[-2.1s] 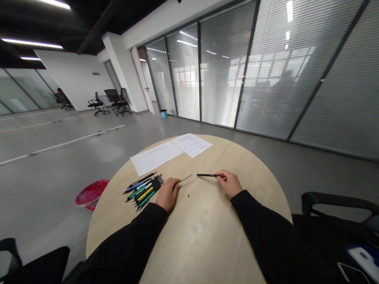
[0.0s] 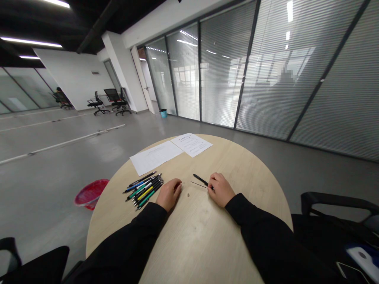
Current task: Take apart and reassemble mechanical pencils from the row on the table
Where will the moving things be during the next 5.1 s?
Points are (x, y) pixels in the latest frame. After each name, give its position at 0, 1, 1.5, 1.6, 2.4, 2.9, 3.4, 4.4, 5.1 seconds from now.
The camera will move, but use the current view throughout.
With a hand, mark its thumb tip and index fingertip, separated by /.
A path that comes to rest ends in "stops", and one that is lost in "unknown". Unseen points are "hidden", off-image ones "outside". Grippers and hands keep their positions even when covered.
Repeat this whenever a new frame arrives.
left hand: (181, 185)/(182, 186) (182, 189)/(182, 191) (181, 187)/(182, 190) (179, 187)/(180, 190) (178, 187)/(180, 189) (178, 187)/(180, 189) (178, 187)/(180, 189) (194, 183)/(195, 187) (191, 183)/(192, 187)

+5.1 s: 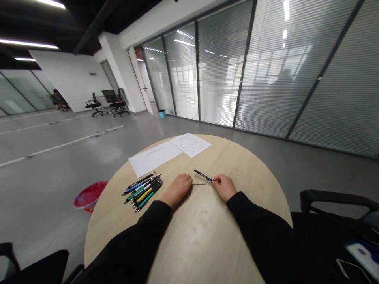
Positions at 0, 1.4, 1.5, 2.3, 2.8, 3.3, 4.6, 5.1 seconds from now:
thin dark refill rod: (198, 184) (185, 174) (185, 174) (186, 175) (188, 180) (188, 180) hidden hidden
left hand: (190, 184)/(191, 188) (179, 179)/(182, 178) (179, 179)/(182, 178) (177, 179)/(181, 178) (184, 182)/(188, 181) (185, 182)/(187, 181) (186, 183)/(187, 185) (187, 183)/(187, 186)
right hand: (214, 182)/(214, 183) (218, 176)/(214, 175) (218, 176)/(214, 175) (218, 177)/(213, 175) (215, 179)/(210, 178) stops

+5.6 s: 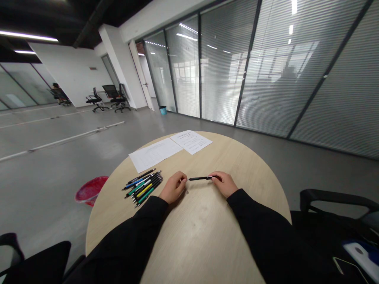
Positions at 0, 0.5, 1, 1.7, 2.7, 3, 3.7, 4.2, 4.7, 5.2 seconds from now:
right hand: (213, 179)/(208, 178) (212, 180)/(208, 178) (211, 181)/(207, 181) (209, 184)/(206, 186) (210, 183)/(207, 183) stops

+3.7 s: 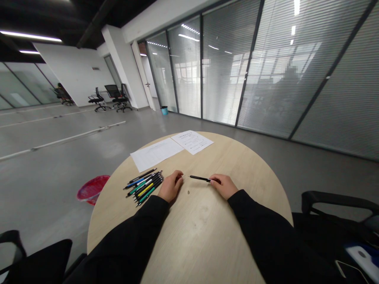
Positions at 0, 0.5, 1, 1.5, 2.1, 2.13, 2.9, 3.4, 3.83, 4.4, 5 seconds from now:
small metal pencil tip: (189, 192) (189, 192) (189, 192) (189, 192) (189, 192) (189, 192) (189, 192) (189, 192) (189, 192) (187, 187) (186, 182)
left hand: (183, 179)/(184, 176) (184, 179)/(185, 179) (185, 179)/(186, 179) (184, 179)/(185, 180) (187, 181)/(188, 181) (187, 181)/(188, 181) (187, 181)/(188, 182) (188, 181)/(188, 182) (191, 185)/(186, 191) (193, 189)/(187, 195) (187, 180)/(184, 186)

